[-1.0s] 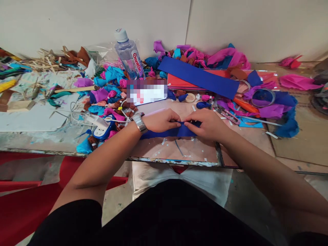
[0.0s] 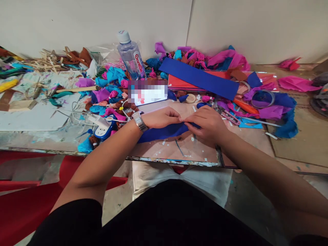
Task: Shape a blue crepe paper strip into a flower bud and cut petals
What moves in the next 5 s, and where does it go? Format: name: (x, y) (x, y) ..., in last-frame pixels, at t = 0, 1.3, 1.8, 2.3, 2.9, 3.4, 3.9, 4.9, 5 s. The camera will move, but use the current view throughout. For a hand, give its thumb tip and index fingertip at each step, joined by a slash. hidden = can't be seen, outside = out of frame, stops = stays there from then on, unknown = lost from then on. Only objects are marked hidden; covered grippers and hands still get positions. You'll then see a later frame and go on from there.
blue crepe paper strip: (178, 129) (179, 128) (183, 128) (184, 126) (183, 126) (185, 123) (186, 126) (185, 123) (186, 123)
left hand: (184, 122)/(178, 128) (185, 121)/(180, 126) (186, 121)/(182, 126) (187, 119)/(183, 124) (188, 121)/(184, 124) (181, 118)/(180, 122) (186, 121)/(183, 123) (182, 122)/(183, 122) (179, 119)/(180, 121)
right hand: (187, 124)/(183, 124) (187, 122)/(184, 122) (187, 122)/(186, 122) (189, 120)/(188, 120) (190, 120)/(188, 120) (191, 121)/(187, 117) (190, 119)/(187, 118) (191, 118)/(191, 119) (193, 117)/(192, 117)

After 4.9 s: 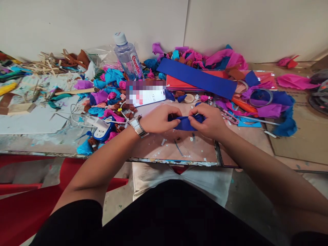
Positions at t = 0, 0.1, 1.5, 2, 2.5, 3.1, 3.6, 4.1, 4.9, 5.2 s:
blue crepe paper strip: (184, 124) (184, 123) (184, 124) (184, 127) (184, 128) (188, 130) (184, 128) (181, 126) stops
left hand: (180, 122)/(182, 122) (178, 120)/(179, 121) (184, 119)/(178, 125) (184, 121)/(180, 126) (186, 121)/(182, 126) (185, 123)/(185, 125) (183, 122)/(183, 126) (184, 123)/(181, 127) (187, 119)/(181, 126) (187, 118)/(180, 125)

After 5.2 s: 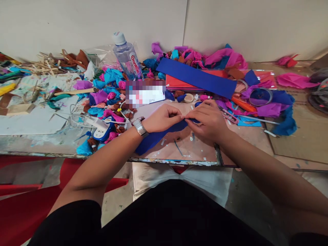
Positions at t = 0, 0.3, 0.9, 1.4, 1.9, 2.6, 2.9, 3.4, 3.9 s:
left hand: (187, 118)/(179, 125) (186, 119)/(181, 124) (184, 123)/(183, 127) (180, 124)/(183, 127) (187, 118)/(181, 125) (183, 120)/(179, 125) stops

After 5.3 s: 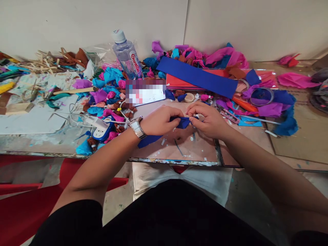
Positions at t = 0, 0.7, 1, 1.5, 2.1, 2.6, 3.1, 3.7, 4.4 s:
blue crepe paper strip: (183, 123) (183, 124) (182, 128) (181, 132) (180, 133) (173, 133) (172, 134) stops
left hand: (179, 121)/(184, 124) (178, 125)/(179, 128) (169, 126)/(175, 132) (175, 130)/(175, 132) (181, 129)/(180, 131) (182, 131)/(180, 134) (181, 134)/(181, 137) (184, 131)/(181, 136) (180, 130)/(179, 130)
right hand: (190, 119)/(191, 121) (193, 120)/(193, 121) (191, 123)/(191, 126) (187, 125)/(187, 125) (184, 127)/(184, 130) (184, 126)/(183, 127) (184, 126)/(184, 127) (186, 125)/(185, 126) (184, 123)/(181, 121)

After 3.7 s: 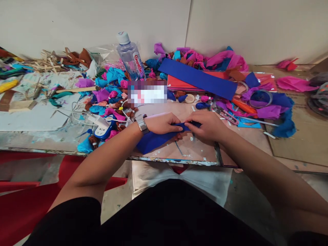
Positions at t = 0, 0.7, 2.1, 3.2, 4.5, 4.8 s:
blue crepe paper strip: (172, 135) (170, 134) (172, 131) (172, 129) (184, 126) (184, 126)
left hand: (184, 131)/(181, 136) (180, 130)/(179, 130) (184, 125)/(183, 129) (186, 121)/(182, 125) stops
right hand: (186, 125)/(185, 126) (184, 123)/(181, 121) (187, 124)/(183, 123) (187, 122)/(184, 122) (188, 123)/(185, 123) (188, 123)/(186, 123)

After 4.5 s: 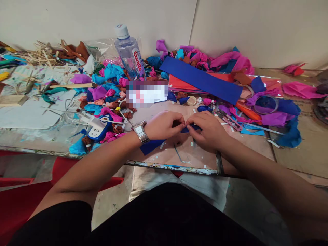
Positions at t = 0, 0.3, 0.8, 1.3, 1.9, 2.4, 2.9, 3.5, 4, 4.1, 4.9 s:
blue crepe paper strip: (185, 130) (185, 130) (185, 129) (180, 126) (170, 139) (170, 139) (171, 137) (169, 137) (170, 135) stops
left hand: (185, 127)/(183, 129) (186, 126)/(184, 129) (187, 127)/(186, 129) (187, 129)/(187, 130) (186, 131)/(182, 136) (185, 131)/(181, 135) (187, 130)/(185, 136) (186, 133)/(186, 139) (188, 131)/(186, 137) stops

